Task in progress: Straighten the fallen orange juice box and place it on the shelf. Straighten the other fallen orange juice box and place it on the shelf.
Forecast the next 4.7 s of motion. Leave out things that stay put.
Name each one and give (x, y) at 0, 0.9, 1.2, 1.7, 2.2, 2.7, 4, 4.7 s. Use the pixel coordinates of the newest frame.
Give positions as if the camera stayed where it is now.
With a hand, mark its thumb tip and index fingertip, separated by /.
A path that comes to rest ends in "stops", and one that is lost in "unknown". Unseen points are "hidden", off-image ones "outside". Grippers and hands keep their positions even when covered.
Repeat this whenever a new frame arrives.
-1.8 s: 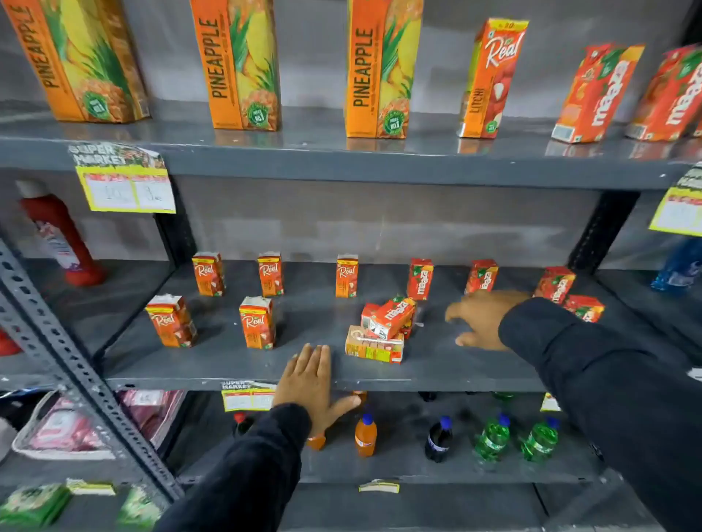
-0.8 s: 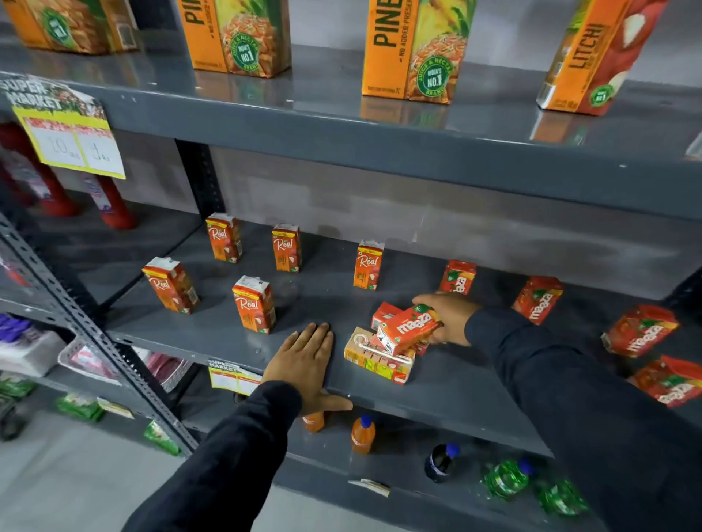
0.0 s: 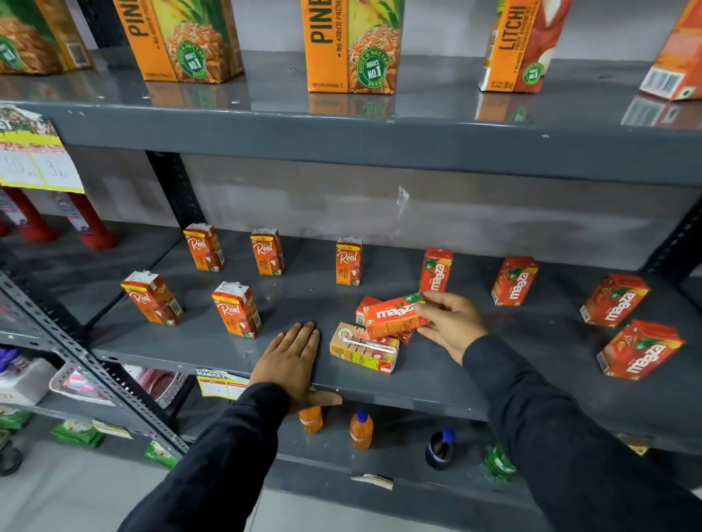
orange Maaza juice box: (396, 316) (497, 333) (535, 343) stops
orange Maaza juice box: (369, 310) (369, 310) (369, 310) (369, 310) (369, 310) (369, 310) (428, 321) (427, 328)
right hand: (413, 306)/(417, 296) (506, 313)/(504, 292) (546, 331)/(538, 306) (522, 344)/(566, 314) (498, 360)/(537, 362) (501, 360)/(555, 356) (422, 294)/(429, 295) (414, 361)/(452, 294)

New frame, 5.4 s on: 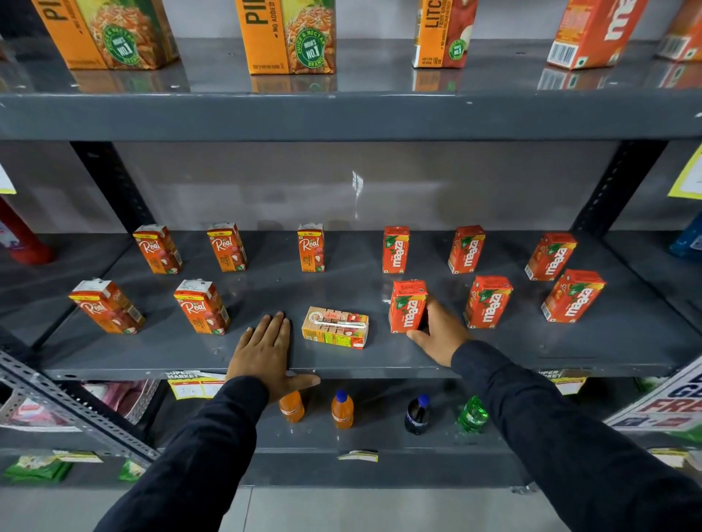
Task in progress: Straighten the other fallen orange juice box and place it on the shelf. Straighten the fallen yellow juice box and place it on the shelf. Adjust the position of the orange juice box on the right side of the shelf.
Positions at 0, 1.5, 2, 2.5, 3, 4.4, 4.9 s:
yellow-orange Real juice box: (335, 328) (332, 328) (336, 321) (341, 325) (328, 314) (306, 304) (306, 304)
left hand: (321, 376)/(286, 314) (304, 377)/(273, 317) stops
right hand: (406, 333)/(415, 297) (351, 350)/(341, 313) (349, 320)/(349, 300) (342, 354)/(342, 284) (329, 341)/(342, 278) (313, 336)/(341, 275) (498, 353)/(507, 340)

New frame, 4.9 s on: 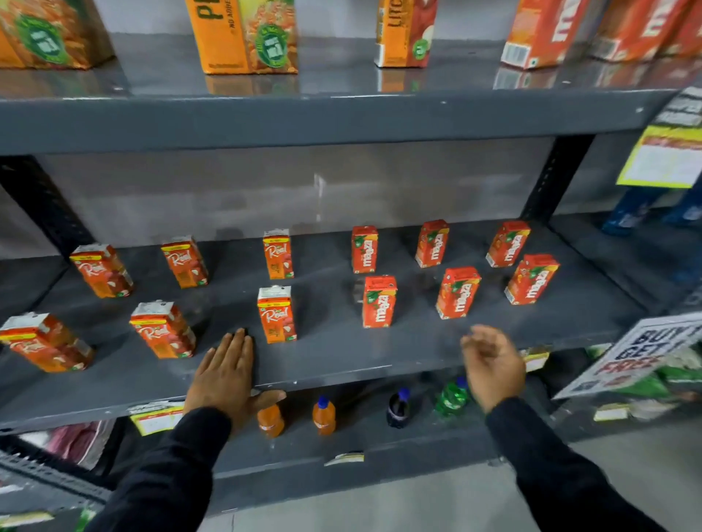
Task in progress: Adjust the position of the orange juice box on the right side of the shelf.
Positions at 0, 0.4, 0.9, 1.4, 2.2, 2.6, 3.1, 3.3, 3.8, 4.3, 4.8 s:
orange Maaza juice box: (531, 279) (531, 277) (542, 276) (548, 278) (548, 278) (548, 278) (542, 278) (532, 279) (527, 286) (534, 270) (534, 270)
left hand: (284, 387)/(245, 330) (284, 388)/(240, 330) (282, 383)/(236, 331) (288, 390)/(231, 334) (288, 388)/(229, 329) (288, 388)/(234, 329) stops
right hand: (468, 339)/(476, 326) (500, 297)/(553, 280) (510, 287)/(571, 276) (510, 235)/(488, 217) (439, 230)/(426, 215) (435, 232)/(422, 226) (534, 275)/(512, 246) (528, 281)/(515, 259) (503, 278)/(485, 238) (457, 290)/(433, 269) (448, 300)/(425, 263)

